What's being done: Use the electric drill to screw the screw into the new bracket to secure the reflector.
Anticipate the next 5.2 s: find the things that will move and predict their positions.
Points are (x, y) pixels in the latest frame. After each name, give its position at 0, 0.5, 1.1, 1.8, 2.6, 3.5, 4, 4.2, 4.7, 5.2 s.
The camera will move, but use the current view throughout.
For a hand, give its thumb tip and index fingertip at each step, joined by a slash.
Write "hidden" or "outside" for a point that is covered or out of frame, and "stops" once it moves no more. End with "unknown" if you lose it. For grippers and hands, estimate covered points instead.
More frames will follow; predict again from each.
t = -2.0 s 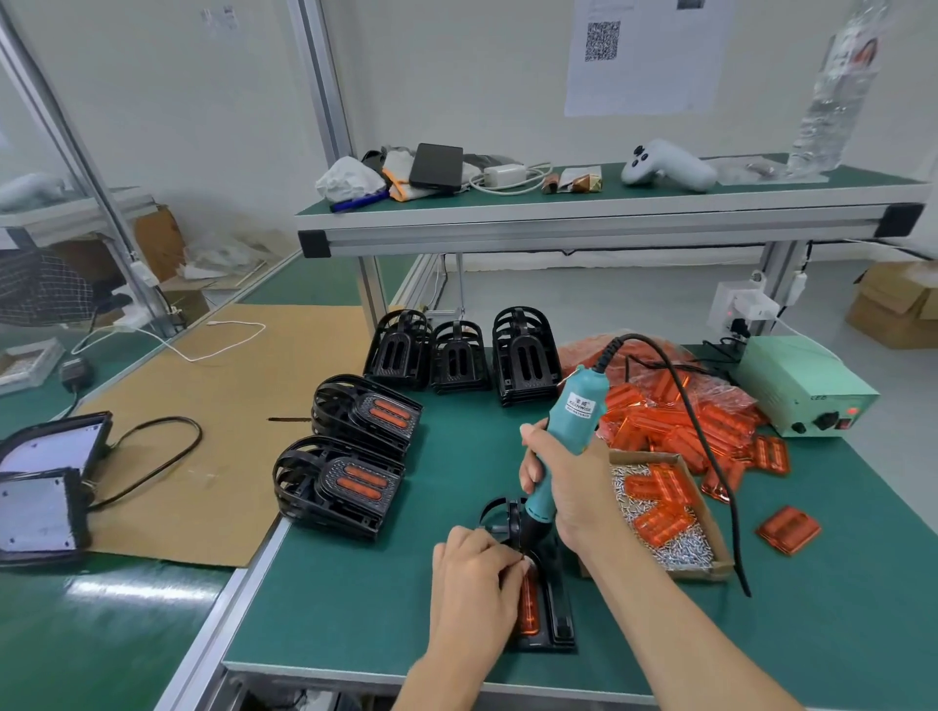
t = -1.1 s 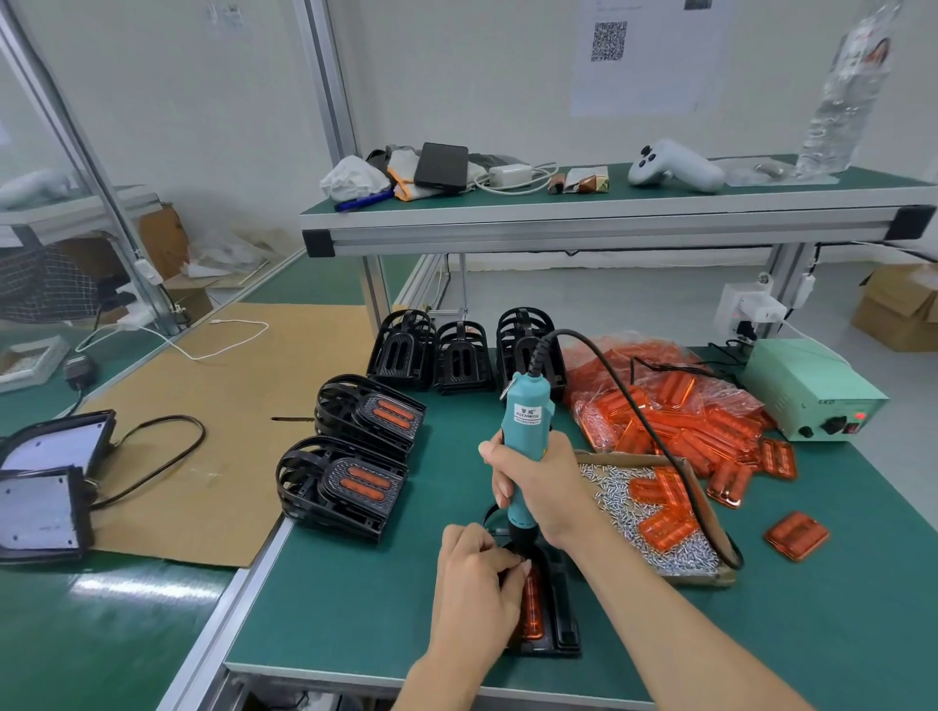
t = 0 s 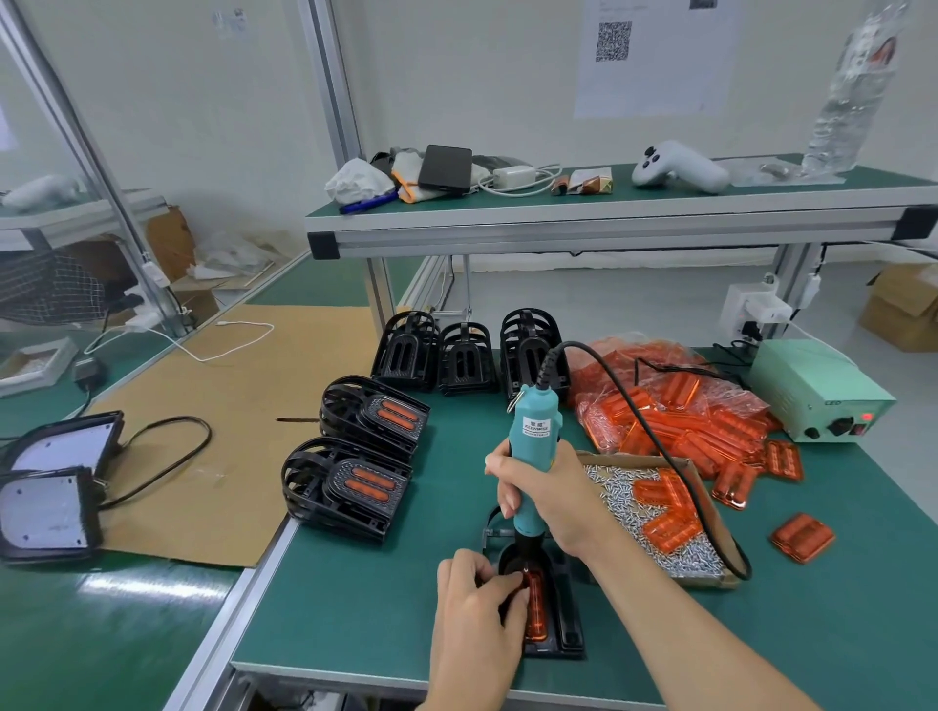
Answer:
teal electric screwdriver: (532, 462) (613, 438) (679, 529) (678, 533) (664, 511) (619, 456) (607, 459) (580, 482) (563, 497) (555, 504)
small silver screw: hidden hidden hidden hidden (567, 572) (518, 554) (526, 578) (529, 601) hidden hidden
left hand: (531, 595)/(525, 577) (530, 595)/(532, 569) (609, 513)/(606, 515) (614, 514)/(610, 512) (557, 567)/(559, 589) (506, 532)/(520, 574) (524, 587)/(531, 589) (533, 619)/(531, 612) (544, 637)/(532, 625) (543, 645)/(532, 626)
right hand: (489, 458)/(502, 477) (582, 406)/(587, 424) (689, 474)/(679, 494) (688, 477)/(678, 497) (671, 460)/(663, 475) (593, 418)/(594, 440) (562, 431)/(571, 448) (532, 463)/(545, 479) (515, 485)/(528, 502) (507, 491)/(519, 511)

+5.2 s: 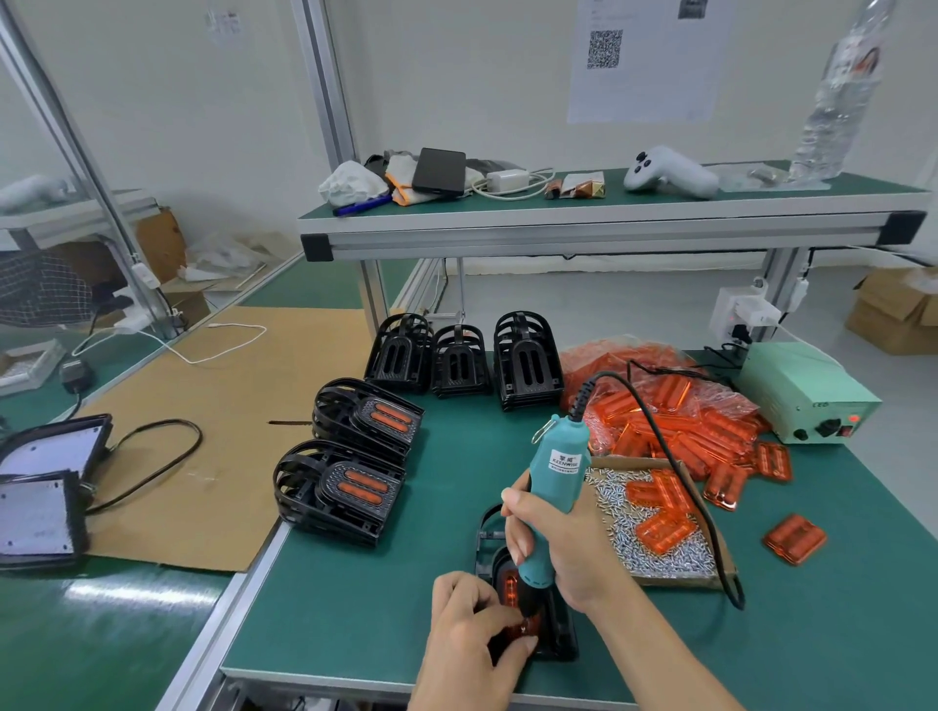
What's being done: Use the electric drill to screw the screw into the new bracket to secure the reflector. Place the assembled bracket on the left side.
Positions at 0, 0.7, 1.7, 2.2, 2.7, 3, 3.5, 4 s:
teal electric screwdriver: (548, 506) (571, 482) (656, 528) stops
black pedal bracket: (523, 586) (522, 585) (513, 569) (448, 575) (453, 587) (419, 582) (305, 607) (317, 598)
left hand: (537, 647)/(525, 628) (536, 642)/(531, 622) (567, 620)/(532, 578) (423, 551)/(422, 570) (413, 581)/(396, 618) (389, 605)/(376, 620) (284, 639)/(279, 666) (298, 637)/(226, 618)
right hand: (501, 493)/(513, 512) (529, 466)/(519, 482) (671, 479)/(659, 496) (668, 479)/(656, 499) (664, 479)/(652, 497) (663, 480)/(652, 498) stops

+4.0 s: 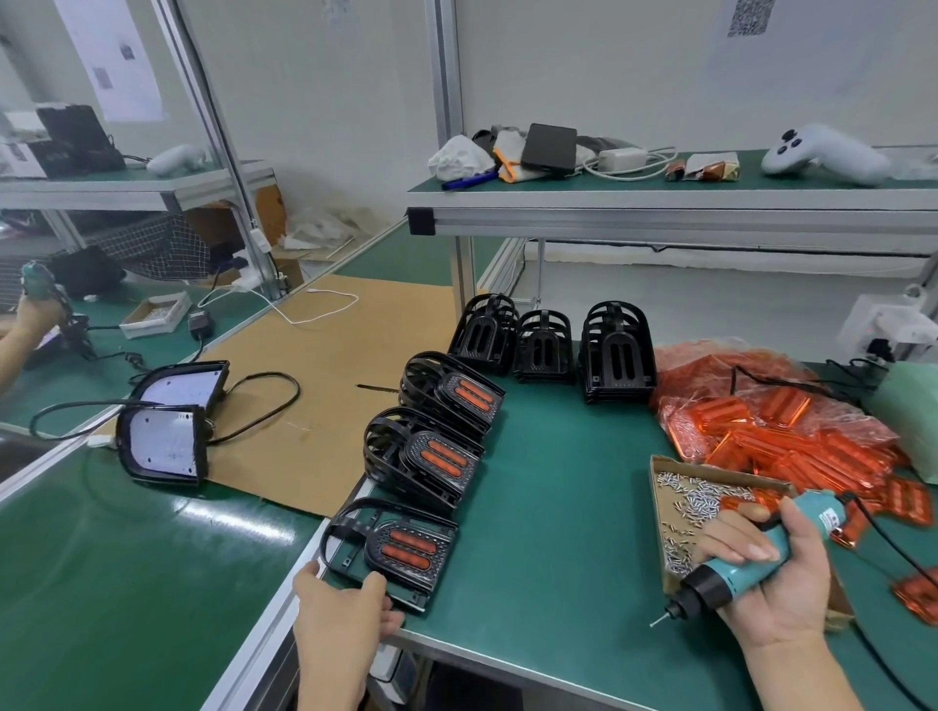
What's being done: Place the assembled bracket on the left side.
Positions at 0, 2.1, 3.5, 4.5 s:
black pedal bracket: (485, 331) hidden (593, 566) (595, 559)

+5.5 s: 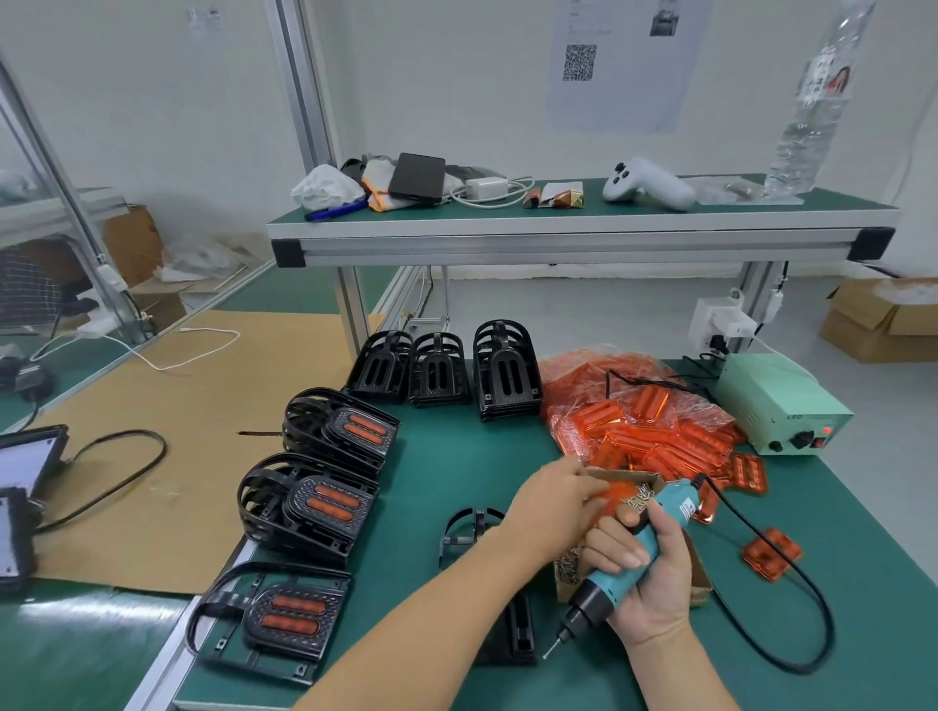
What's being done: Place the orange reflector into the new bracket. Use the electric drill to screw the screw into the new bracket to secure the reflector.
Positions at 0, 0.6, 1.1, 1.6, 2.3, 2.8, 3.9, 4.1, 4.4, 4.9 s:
teal electric screwdriver: (633, 554) (630, 553) (629, 556) (629, 557) (628, 554) (630, 557) (629, 557) (628, 558) (634, 547) (624, 518)
orange reflector: hidden (469, 595) (479, 604) (484, 610) (483, 609) (482, 604) hidden hidden hidden hidden
left hand: (594, 492)/(599, 481) (493, 644)/(470, 619) (518, 674)/(482, 642) (498, 643)/(501, 618) (491, 642)/(496, 610) (497, 632)/(496, 609) (573, 530)/(575, 534) (563, 540)/(570, 536) (544, 572)/(529, 582) (503, 570)/(499, 606)
right hand: (638, 500)/(626, 523) (637, 503)/(626, 525) (636, 506)/(625, 527) (631, 502)/(623, 525) (632, 503)/(623, 526) (631, 503)/(623, 526) (633, 502)/(624, 525) (632, 499)/(624, 523) (645, 496)/(635, 517) (632, 470)/(619, 490)

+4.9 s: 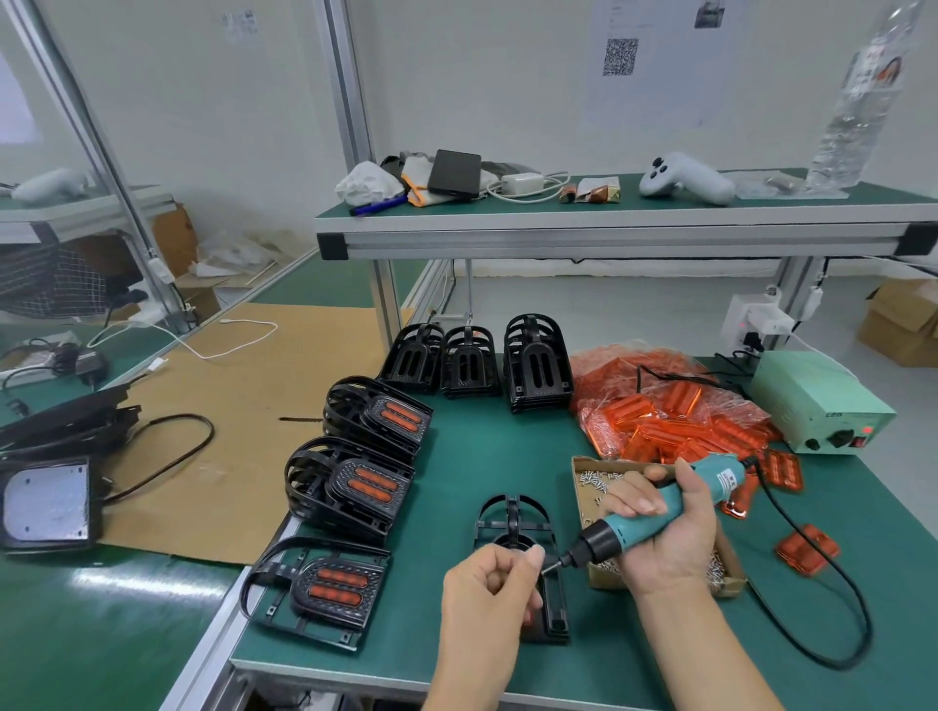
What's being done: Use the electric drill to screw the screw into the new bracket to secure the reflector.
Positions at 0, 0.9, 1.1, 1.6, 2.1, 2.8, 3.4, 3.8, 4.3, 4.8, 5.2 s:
teal electric screwdriver: (660, 506) (625, 477) (627, 476) (627, 474) (631, 475) (632, 458) (561, 459) (543, 456) (531, 453) (512, 462) (597, 431)
small silver screw: (544, 572) (506, 548) (507, 547) (509, 549) (512, 547) (521, 543) hidden hidden hidden hidden hidden
left hand: (541, 551)/(536, 585) (502, 524)/(498, 579) (501, 519)/(500, 577) (501, 518)/(498, 585) (505, 518)/(500, 582) (514, 544)/(507, 571) (524, 556)/(521, 556) (522, 558)/(519, 558) (536, 616)/(527, 591) (537, 631)/(527, 602) (541, 636)/(528, 600)
right hand: (669, 459)/(655, 479) (625, 433)/(614, 450) (623, 433)/(614, 451) (619, 428)/(610, 450) (624, 431)/(614, 451) (606, 417)/(604, 439) (521, 432)/(526, 456) (503, 433)/(508, 458) (494, 439)/(507, 467) (473, 450)/(495, 485) (550, 407)/(558, 424)

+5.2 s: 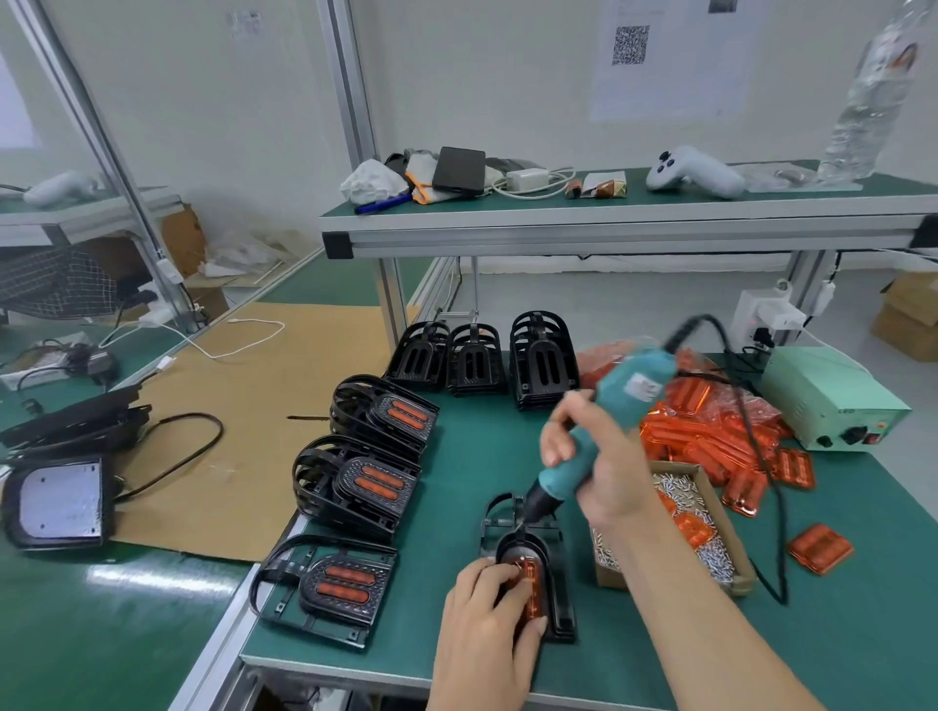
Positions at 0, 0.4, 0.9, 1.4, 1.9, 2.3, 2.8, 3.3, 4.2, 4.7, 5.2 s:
teal electric screwdriver: (604, 430) (671, 543) (678, 544) (673, 546) (676, 541) (677, 541) (680, 542) (656, 520) (555, 486) (540, 501) (526, 514)
small silver screw: hidden hidden hidden hidden hidden (584, 602) (582, 599) (551, 590) hidden hidden hidden
left hand: (549, 635)/(536, 598) (590, 536)/(590, 536) (605, 546)/(603, 512) (610, 540)/(610, 544) (567, 595)/(577, 583) (576, 606)/(582, 619) (572, 601)/(579, 601) (548, 601)/(549, 616) (537, 628)/(528, 617) (528, 629)/(521, 618) (527, 633)/(520, 620)
right hand: (556, 405)/(565, 422) (680, 484)/(665, 509) (684, 488)/(667, 512) (680, 488)/(665, 513) (693, 490)/(677, 510) (698, 492)/(681, 510) (697, 492)/(682, 511) (657, 471)/(646, 491) (511, 467)/(520, 492) (491, 493)/(507, 516) (472, 516)/(491, 534)

